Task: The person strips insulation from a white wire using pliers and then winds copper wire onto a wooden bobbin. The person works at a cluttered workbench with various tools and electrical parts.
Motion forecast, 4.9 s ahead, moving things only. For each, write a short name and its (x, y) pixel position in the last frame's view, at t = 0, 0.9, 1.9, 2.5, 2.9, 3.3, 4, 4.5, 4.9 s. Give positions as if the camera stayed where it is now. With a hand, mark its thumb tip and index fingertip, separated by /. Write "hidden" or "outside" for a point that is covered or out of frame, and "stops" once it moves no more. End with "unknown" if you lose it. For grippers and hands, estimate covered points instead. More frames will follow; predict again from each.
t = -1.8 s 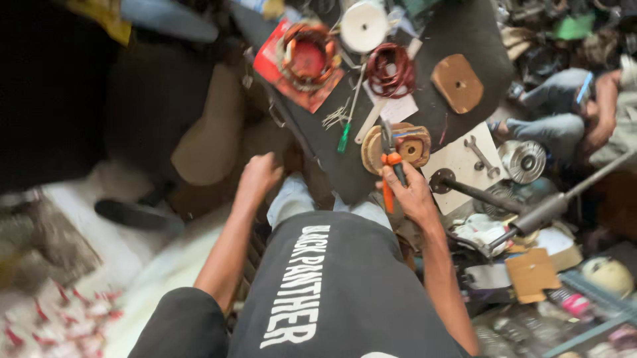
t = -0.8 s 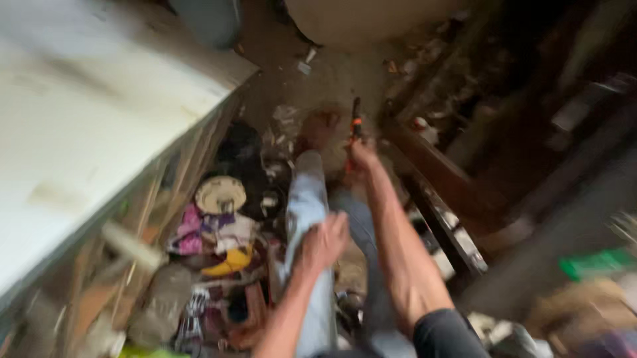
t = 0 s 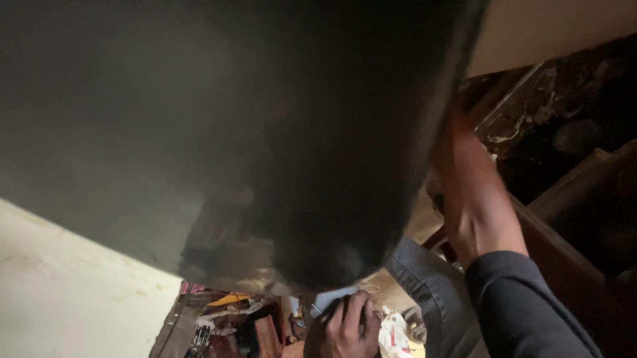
orange-handled pliers: hidden (404, 54) hidden outside outside outside outside outside outside
left hand: (367, 306)/(366, 298) (381, 236)/(381, 231) unknown
right hand: (417, 74)/(414, 65) (392, 56)/(386, 55) outside outside outside outside outside outside outside

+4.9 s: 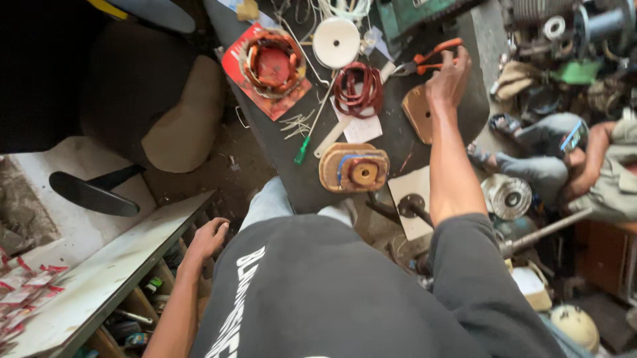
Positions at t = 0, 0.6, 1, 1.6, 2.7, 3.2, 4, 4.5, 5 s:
left hand: (229, 223)/(228, 218) (277, 186)/(278, 181) (337, 190)/(338, 183) (294, 216)/(294, 208) (369, 176)/(372, 162) stops
right hand: (437, 73)/(440, 54) (370, 172)/(373, 156) (397, 118)/(400, 107) (421, 72)/(418, 47) (374, 178)/(379, 161) (373, 174)/(384, 167) (373, 174)/(386, 172) (372, 174)/(386, 169) (373, 173)/(386, 166)

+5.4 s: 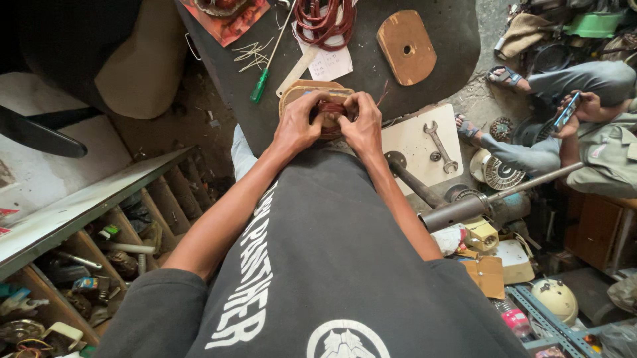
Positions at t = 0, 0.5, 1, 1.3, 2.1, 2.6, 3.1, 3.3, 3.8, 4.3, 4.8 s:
small wooden spacer block: (329, 121) (330, 122) (332, 117) (334, 122) (346, 74) (409, 45) (406, 47) (405, 47) (399, 51) stops
right hand: (340, 115)/(350, 107) (343, 112)/(346, 105) (344, 113)/(344, 103) (347, 117)/(345, 106) (355, 74)/(363, 65) (407, 47)/(421, 36) (398, 60)/(417, 37) (397, 58)/(418, 34) (334, 110)/(327, 96) (309, 82)/(299, 70) (244, 68)/(239, 61)

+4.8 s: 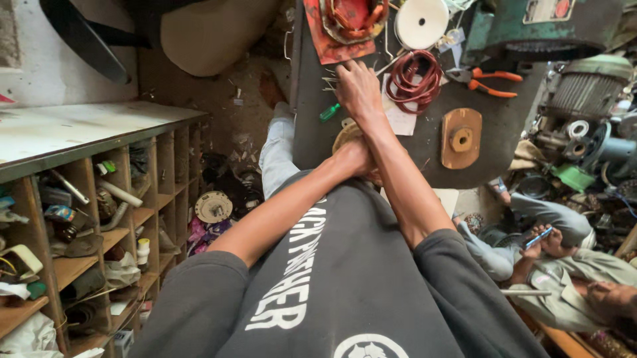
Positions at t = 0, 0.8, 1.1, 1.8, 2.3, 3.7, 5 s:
thin white tie wire: hidden (347, 71) (352, 66) (400, 160) (383, 167) hidden (391, 148)
right hand: (341, 84)/(341, 77) (350, 71)/(349, 67) (356, 72)/(354, 65) (403, 167)/(402, 166) (385, 167)/(384, 170) (390, 164)/(393, 167) (398, 147)/(399, 148)

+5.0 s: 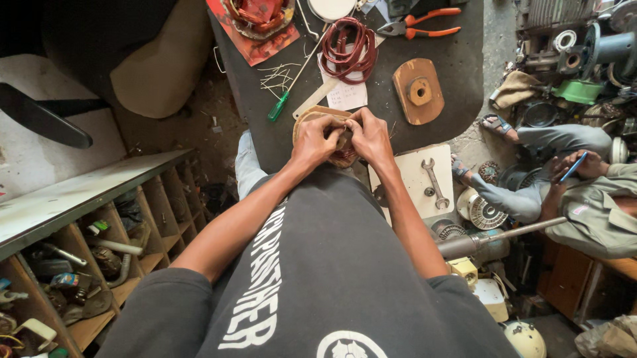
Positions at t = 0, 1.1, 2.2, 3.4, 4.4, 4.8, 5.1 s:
right hand: (351, 120)/(354, 120) (350, 132)/(347, 120) stops

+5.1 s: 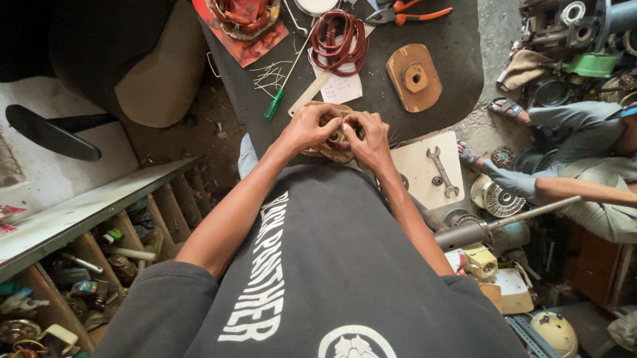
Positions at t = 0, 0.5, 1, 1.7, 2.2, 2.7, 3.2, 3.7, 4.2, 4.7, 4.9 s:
wooden plate with blue stripe: hidden hidden hidden hidden hidden (329, 125) (327, 121) (355, 95) (444, 78) (414, 75) (415, 74)
small copper wire coil: (337, 140) (336, 140) (336, 140) (337, 142) (338, 142) (335, 154) (331, 152) (335, 156) (331, 156) stops
left hand: (339, 121)/(336, 119) (337, 123)/(335, 120) (337, 121)/(336, 119) (340, 125)/(337, 120) (340, 127)/(335, 122) (334, 166)/(338, 155) (335, 163)/(337, 153) (333, 163)/(335, 153) (331, 162)/(333, 151) stops
right hand: (344, 127)/(347, 121) (343, 126)/(344, 122) (343, 126)/(345, 122) (343, 125)/(345, 122) (344, 125)/(344, 123) (339, 133)/(347, 118) (335, 128)/(344, 112) (362, 96)/(378, 88) (449, 73)/(462, 65) (406, 99)/(437, 65) (403, 103)/(436, 67)

